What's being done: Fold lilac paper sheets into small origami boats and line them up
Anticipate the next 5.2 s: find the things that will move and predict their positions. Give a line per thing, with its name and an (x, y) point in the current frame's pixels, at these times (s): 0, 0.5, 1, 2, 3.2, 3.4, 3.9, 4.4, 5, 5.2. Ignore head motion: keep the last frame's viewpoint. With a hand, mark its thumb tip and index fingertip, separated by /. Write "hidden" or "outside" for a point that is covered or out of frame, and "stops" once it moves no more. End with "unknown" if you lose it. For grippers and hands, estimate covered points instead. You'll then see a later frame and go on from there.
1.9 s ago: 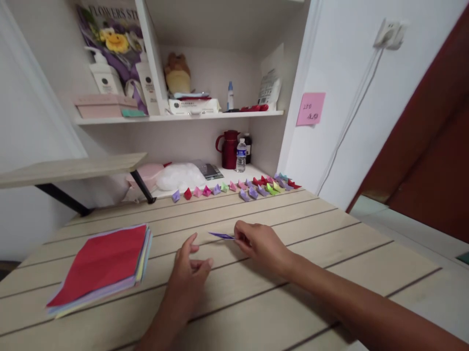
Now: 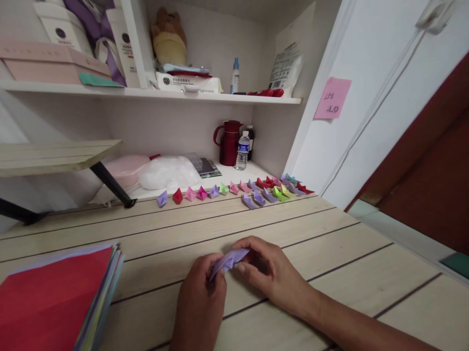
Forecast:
lilac origami boat: (229, 260) (231, 266) (233, 270) (229, 270) (240, 279) (240, 282) (242, 276) (243, 286) stops
left hand: (222, 268)/(224, 259) (224, 269)/(228, 263) (222, 276)/(228, 265) (225, 274)/(231, 267) (225, 285)/(234, 280) (225, 286)/(234, 283) (230, 292)/(236, 289) (228, 292)/(236, 299) (237, 292)/(234, 302) (236, 291)/(234, 301)
right hand: (240, 268)/(233, 257) (242, 261)/(241, 265) (250, 258)/(243, 253) (240, 270)/(233, 268) (249, 270)/(238, 275) (245, 273)/(240, 276) (247, 270)/(242, 274) (248, 278)/(241, 281) (248, 278)/(244, 286) (246, 281)/(244, 285)

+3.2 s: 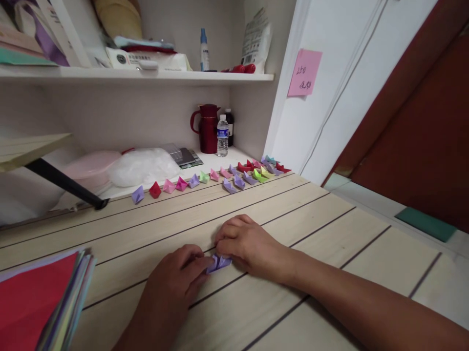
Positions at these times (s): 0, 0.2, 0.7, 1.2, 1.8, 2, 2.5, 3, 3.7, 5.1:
lilac origami boat: (218, 262) (219, 265) (220, 259) (221, 269) (221, 267) (220, 266) (221, 270) (224, 271) (225, 261) (227, 265)
left hand: (204, 270)/(213, 264) (204, 271)/(213, 267) (209, 276)/(214, 272) (206, 277)/(215, 281) (214, 276)/(213, 284) (214, 275)/(212, 283) (217, 280)/(215, 278) (201, 275)/(216, 274) (206, 281)/(217, 287) (199, 281)/(218, 282)
right hand: (227, 253)/(217, 259) (223, 256)/(219, 260) (225, 253)/(220, 257) (227, 260)/(220, 264) (226, 260)/(222, 268) (224, 264)/(222, 267) (223, 266)/(223, 269) (226, 264)/(225, 269) (230, 239)/(227, 238) (238, 252)/(228, 242)

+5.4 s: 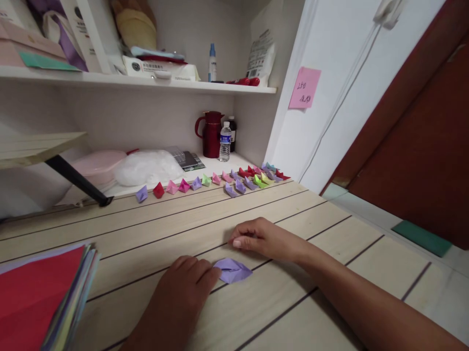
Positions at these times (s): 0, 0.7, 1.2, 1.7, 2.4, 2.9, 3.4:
lilac origami boat: (232, 271) (230, 268) (230, 270) (224, 250) (222, 250) (226, 231) (228, 231)
left hand: (205, 281)/(221, 275) (215, 280)/(220, 284) (219, 279)/(222, 270) (202, 263)/(205, 253) (199, 261)/(203, 252) unknown
right hand: (234, 246)/(235, 253) (233, 256)/(223, 252) (231, 267)/(228, 269) (229, 239)/(239, 245) (222, 250)/(230, 252) (230, 221)/(232, 224) (242, 208)/(238, 209)

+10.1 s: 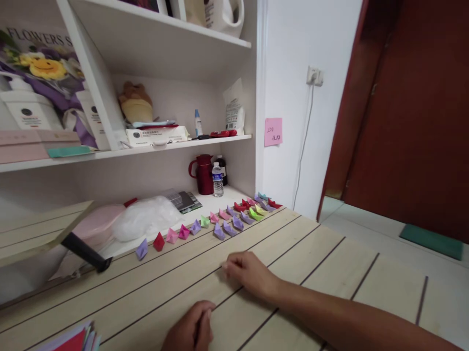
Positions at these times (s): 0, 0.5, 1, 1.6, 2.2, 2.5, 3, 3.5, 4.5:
red and lilac paper sheets: (70, 343) (70, 343) (70, 343) outside outside outside outside outside outside
right hand: (225, 263)/(230, 278) (233, 304)/(236, 311) stops

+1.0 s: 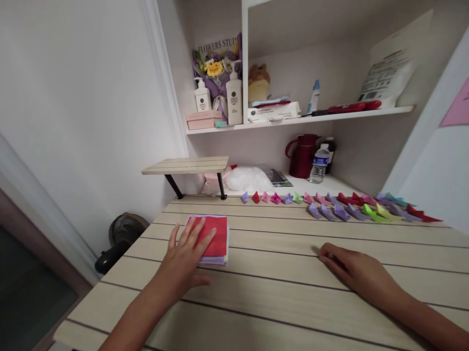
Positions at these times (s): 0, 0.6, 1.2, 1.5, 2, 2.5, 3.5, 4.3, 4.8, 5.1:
red and lilac paper sheets: (208, 237) (204, 234) (202, 235) (202, 230) (203, 234) (203, 233) (202, 237) (195, 234) (192, 234) (195, 231)
left hand: (202, 282)/(214, 232) (202, 259)/(210, 230) (209, 260)/(210, 227) (207, 250)/(211, 229) (207, 250)/(209, 230) (205, 254)/(208, 234) (208, 236)/(213, 227) (228, 225)/(223, 220) (219, 222)/(216, 217) (225, 225)/(222, 221)

